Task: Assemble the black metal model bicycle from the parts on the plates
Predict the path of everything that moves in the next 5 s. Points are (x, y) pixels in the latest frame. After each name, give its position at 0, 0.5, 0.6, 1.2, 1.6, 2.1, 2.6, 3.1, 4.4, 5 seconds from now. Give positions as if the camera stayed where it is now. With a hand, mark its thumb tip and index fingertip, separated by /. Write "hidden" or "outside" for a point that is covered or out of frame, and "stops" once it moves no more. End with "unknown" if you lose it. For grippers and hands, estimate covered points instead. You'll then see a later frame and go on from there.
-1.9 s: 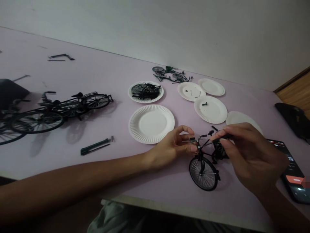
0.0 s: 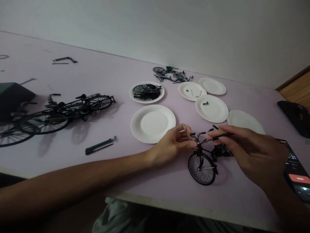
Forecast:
black model bicycle: (210, 154) (209, 153) (208, 152) (206, 142) (205, 133) (208, 132) (207, 130) (219, 138) (215, 147) (215, 146)
small black screwdriver: (217, 138) (216, 138) (217, 139) (215, 140) (214, 142) (218, 143) (213, 142) (212, 148) (209, 152) (216, 152)
left hand: (202, 143)/(190, 135) (201, 142)/(191, 135) (200, 140)/(190, 134) (199, 138)/(189, 131) (194, 139)/(191, 134) (195, 139)/(192, 133) (192, 139)/(192, 136) (192, 141)/(193, 140) (201, 148)/(195, 140) (201, 149)/(196, 140)
right hand: (220, 139)/(219, 125) (219, 137)/(216, 131) (220, 139)/(216, 136) (214, 143)/(215, 145) (213, 147)/(214, 151) (213, 143)/(213, 142) (213, 139)/(214, 154) (206, 149)/(203, 150) (211, 158)/(207, 164) (214, 155)/(206, 157)

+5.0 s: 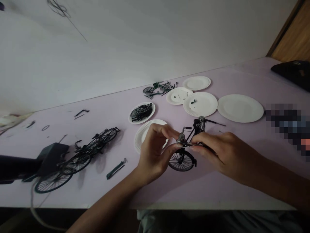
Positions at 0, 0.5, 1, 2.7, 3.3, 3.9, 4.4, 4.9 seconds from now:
black model bicycle: (190, 140) (193, 137) (195, 132) (184, 127) (184, 127) (181, 126) (188, 124) (190, 133)
small black screwdriver: (198, 144) (194, 145) hidden (215, 114) (219, 111) (218, 111) (218, 112) (214, 120)
left hand: (180, 146)/(169, 140) (182, 146)/(173, 139) (177, 149)/(176, 154) (171, 125)/(159, 126) (171, 128)/(157, 128) (169, 124)/(156, 121) (187, 141)/(185, 134) (200, 138)/(197, 133)
right hand: (193, 148)/(192, 151) (195, 149)/(195, 153) (193, 141)/(193, 161) (202, 129)/(222, 122) (205, 129)/(225, 119) (204, 127)/(223, 119) (205, 127)/(220, 120) (202, 137)/(216, 127)

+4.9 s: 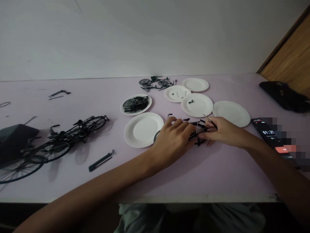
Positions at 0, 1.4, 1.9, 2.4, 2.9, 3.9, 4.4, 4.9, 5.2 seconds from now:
black model bicycle: (186, 131) (180, 136) stops
small black screwdriver: (211, 122) (208, 131) (206, 131) (204, 132) (203, 130) (207, 130) (206, 130) (206, 132) (206, 129)
left hand: (196, 136)/(193, 132) (193, 138)/(193, 139) (194, 138)/(192, 139) (193, 138)/(191, 139) (194, 138)/(193, 138) (193, 138)/(193, 139) (193, 138)/(193, 139) (193, 138)/(192, 139) (194, 137)/(193, 137)
right hand: (198, 136)/(212, 128) (198, 134)/(201, 137) (198, 134)/(200, 137) (195, 135)/(199, 138) (204, 130)/(196, 117) (202, 131)/(197, 125) (201, 132)/(196, 124) (200, 133)/(195, 125) (200, 131)/(196, 121)

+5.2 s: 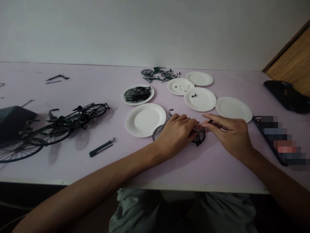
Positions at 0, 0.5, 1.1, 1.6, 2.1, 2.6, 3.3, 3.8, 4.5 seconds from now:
black model bicycle: (181, 130) (181, 131) (201, 149) (201, 157) stops
small black screwdriver: (209, 122) (221, 115) (239, 110) (219, 122) (212, 124) (212, 126) (212, 128) (209, 122) (211, 123)
left hand: (196, 130)/(195, 130) (194, 138)/(199, 132) (201, 130)/(198, 116) (202, 128)/(200, 133) (202, 129)/(202, 133) (202, 131)/(203, 134) (201, 130)/(198, 135) stops
right hand: (203, 124)/(200, 113) (221, 107)/(221, 101) (242, 96)/(239, 99) (213, 123)/(217, 113) (208, 126)/(212, 114) (206, 129)/(212, 117) (207, 129)/(207, 125) (209, 123)/(205, 115) (207, 125)/(210, 122)

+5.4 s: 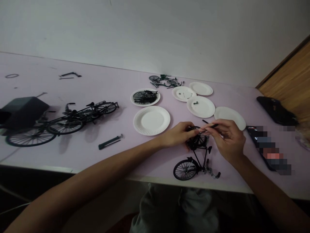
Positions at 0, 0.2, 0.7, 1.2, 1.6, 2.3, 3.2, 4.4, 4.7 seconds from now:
black model bicycle: (196, 154) (196, 154) (196, 155) (194, 138) (196, 110) (205, 119) (205, 124) (214, 120) (215, 120)
small black screwdriver: (210, 127) (209, 127) (210, 129) (221, 120) (220, 122) (225, 122) (223, 125) (232, 125) (232, 125)
left hand: (203, 131)/(199, 133) (202, 131)/(198, 135) (201, 132)/(197, 136) (191, 118)/(190, 121) (191, 114)/(190, 101) (202, 140)/(205, 127) (205, 150)/(210, 139) (201, 133)/(201, 127) (201, 133)/(200, 129)
right hand: (208, 129)/(212, 123) (205, 130)/(210, 125) (203, 131)/(211, 129) (220, 119)/(220, 121) (219, 115)/(219, 124) (211, 123)/(223, 124) (214, 121)/(221, 126) (209, 125)/(227, 127) (209, 125)/(227, 127)

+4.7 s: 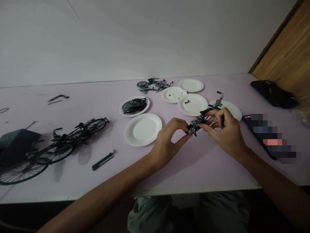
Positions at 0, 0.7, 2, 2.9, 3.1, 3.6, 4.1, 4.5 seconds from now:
black model bicycle: (203, 119) (204, 119) (201, 119) (204, 119) (203, 119) (199, 120) (194, 118) (184, 120)
small black screwdriver: (223, 121) (223, 121) hidden hidden hidden (234, 121) (219, 116) (208, 124)
left hand: (192, 135)/(189, 132) (191, 135)/(185, 129) (190, 132)/(184, 127) (191, 134)/(187, 128) (193, 136)/(189, 130) (186, 132)/(185, 126) (177, 125)/(175, 122) (166, 124)/(165, 118)
right hand: (199, 125)/(219, 124) (199, 125)/(218, 124) (196, 133)/(212, 140) (196, 133)/(206, 143) (197, 135)/(205, 145) (213, 117)/(230, 127) (205, 118)/(217, 117) (199, 124)/(208, 126)

